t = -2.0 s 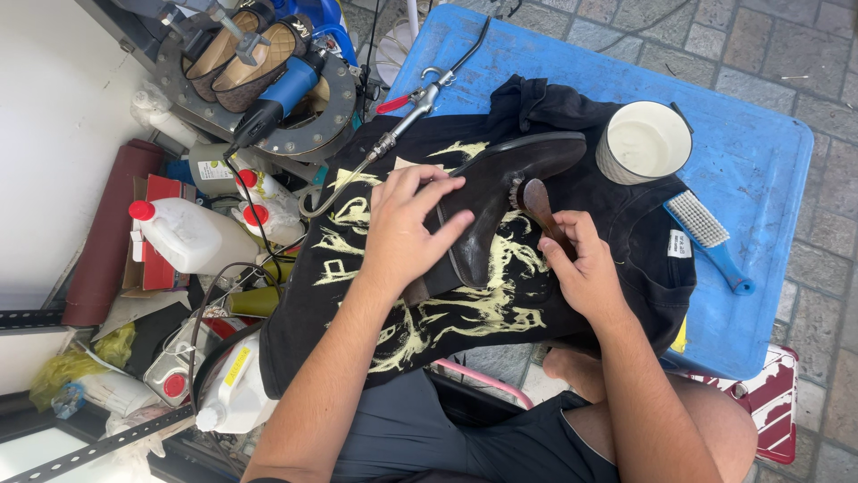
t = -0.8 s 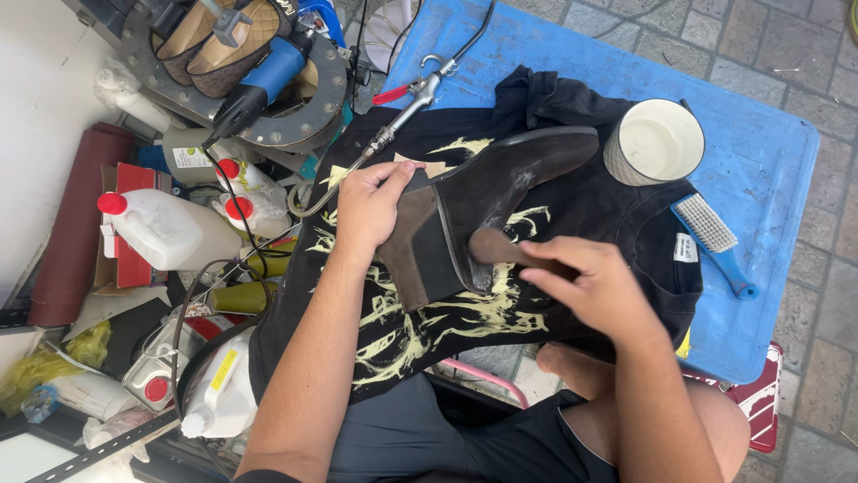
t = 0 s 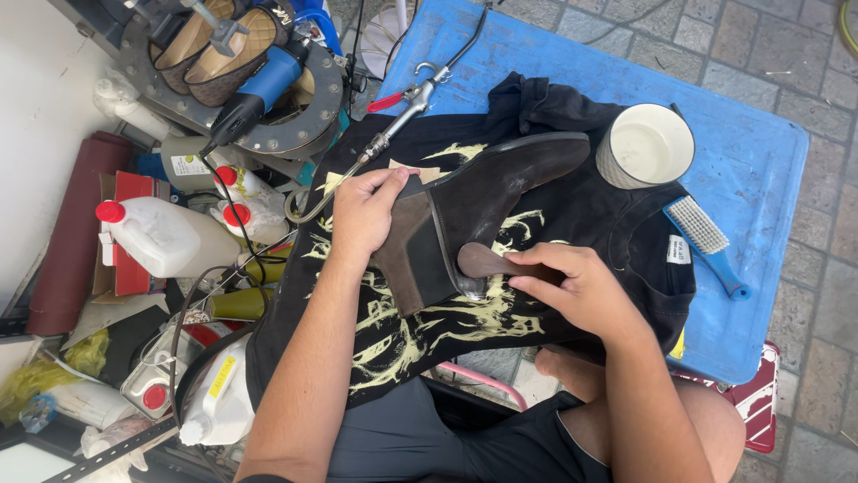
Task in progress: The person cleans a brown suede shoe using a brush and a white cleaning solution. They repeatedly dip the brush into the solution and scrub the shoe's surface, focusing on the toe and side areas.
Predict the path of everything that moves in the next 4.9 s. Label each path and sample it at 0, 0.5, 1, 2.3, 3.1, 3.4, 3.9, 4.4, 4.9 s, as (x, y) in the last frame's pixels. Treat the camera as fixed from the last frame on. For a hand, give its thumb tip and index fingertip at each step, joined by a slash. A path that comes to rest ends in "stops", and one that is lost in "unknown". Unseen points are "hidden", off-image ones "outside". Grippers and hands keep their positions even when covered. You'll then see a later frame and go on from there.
wooden-handled shoe brush: (503, 266) (569, 199) (540, 208) (686, 176) (536, 203) (610, 172) (522, 213) (492, 221) (501, 214)
left hand: (404, 172)/(413, 172) (402, 171)/(409, 171) (398, 172)/(407, 172) (416, 199)/(426, 187) (418, 201)/(430, 179) (417, 203)/(430, 179) (413, 203)/(429, 179) (402, 216)/(426, 179) (406, 210)/(427, 181)
right hand: (519, 285)/(512, 259) (556, 215)/(569, 196) (547, 230)/(550, 207) (679, 219)/(699, 195) (539, 237)/(551, 208) (597, 199)/(617, 177) (531, 243)/(538, 213) (504, 253)/(510, 221) (506, 240)/(516, 206)

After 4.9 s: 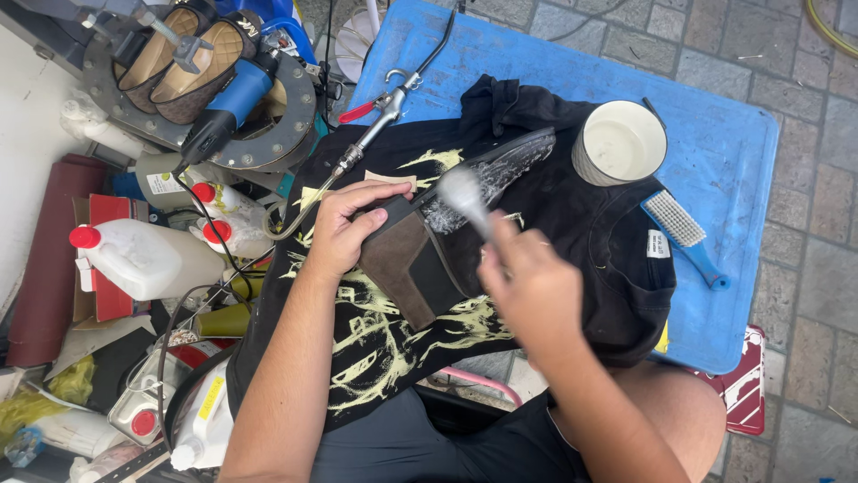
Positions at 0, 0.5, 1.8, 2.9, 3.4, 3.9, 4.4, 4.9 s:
brown suede ankle boot: (448, 215) (446, 215) (443, 211) (455, 205) (461, 209) (456, 150) (464, 156) (453, 179)
wooden-handled shoe brush: (479, 219) (478, 265) (504, 281) (556, 193) (659, 167) (659, 163) (647, 139) (516, 199)
left hand: (384, 220)/(403, 188) (386, 203)/(399, 189) (390, 189)/(400, 186) (396, 195)/(392, 183) (466, 320)/(397, 208) (379, 183)/(390, 158) (393, 214)/(399, 187) (383, 210)/(391, 188)
right hand: (486, 244)/(493, 210) (507, 285)/(492, 257) (518, 293)/(511, 268) (560, 217)/(590, 194) (665, 196)/(682, 179) (666, 207)/(689, 190) (639, 191)/(646, 181) (527, 235)/(532, 204)

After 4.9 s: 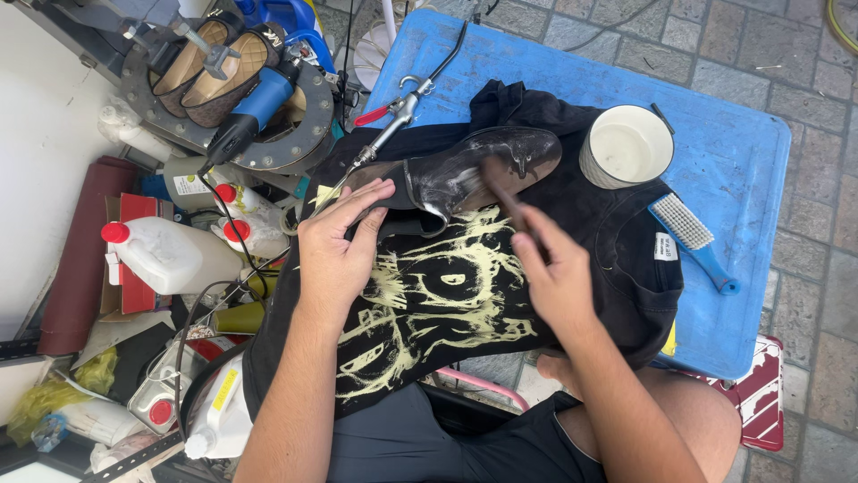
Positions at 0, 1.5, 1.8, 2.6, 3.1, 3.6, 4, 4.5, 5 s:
brown suede ankle boot: (449, 180) (455, 176) (456, 175) (456, 176) (447, 181) (443, 193) (449, 210) (454, 199) (464, 201)
wooden-handled shoe brush: (511, 203) (565, 178) (514, 195) (583, 164) (499, 242) (514, 235) (506, 228) (480, 258) (537, 187)
left hand: (382, 207)/(390, 186) (389, 204)/(397, 191) (389, 203)/(397, 190) (392, 219)/(399, 205) (402, 250)/(410, 227) (410, 278)/(420, 244) (396, 208)/(393, 180) (409, 176)/(417, 175) (419, 183)/(423, 179)
right hand: (520, 238)/(527, 208) (547, 212)/(563, 197) (518, 230)/(517, 216) (569, 198)/(581, 190) (528, 266)/(519, 244) (538, 260)/(531, 234) (521, 256)/(528, 234) (510, 272)/(508, 245) (535, 224)/(545, 198)

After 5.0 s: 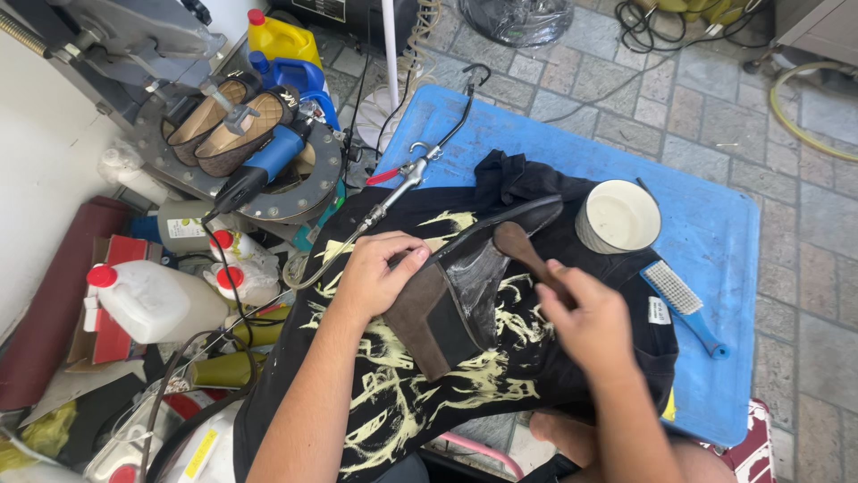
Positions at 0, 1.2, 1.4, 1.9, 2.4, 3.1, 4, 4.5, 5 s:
brown suede ankle boot: (463, 271) (467, 278) (468, 275) (465, 277) (463, 271) (456, 263) (452, 258) stops
wooden-handled shoe brush: (530, 260) (533, 263) (494, 276) (539, 252) (537, 243) (523, 252) (495, 275) (499, 315) (500, 306)
left hand: (422, 253)/(425, 248) (424, 272)/(433, 257) (421, 265)/(435, 254) (416, 253)/(428, 252) (410, 250)/(422, 250) (403, 239)/(418, 246) (400, 228)/(414, 239) stops
right hand: (529, 295)/(537, 271) (531, 293)/(544, 275) (505, 308)/(513, 284) (533, 285)/(547, 269) (537, 273)/(548, 256) (527, 281)/(539, 269) (505, 302)/(506, 282) (521, 331)/(517, 316) (514, 320)/(508, 300)

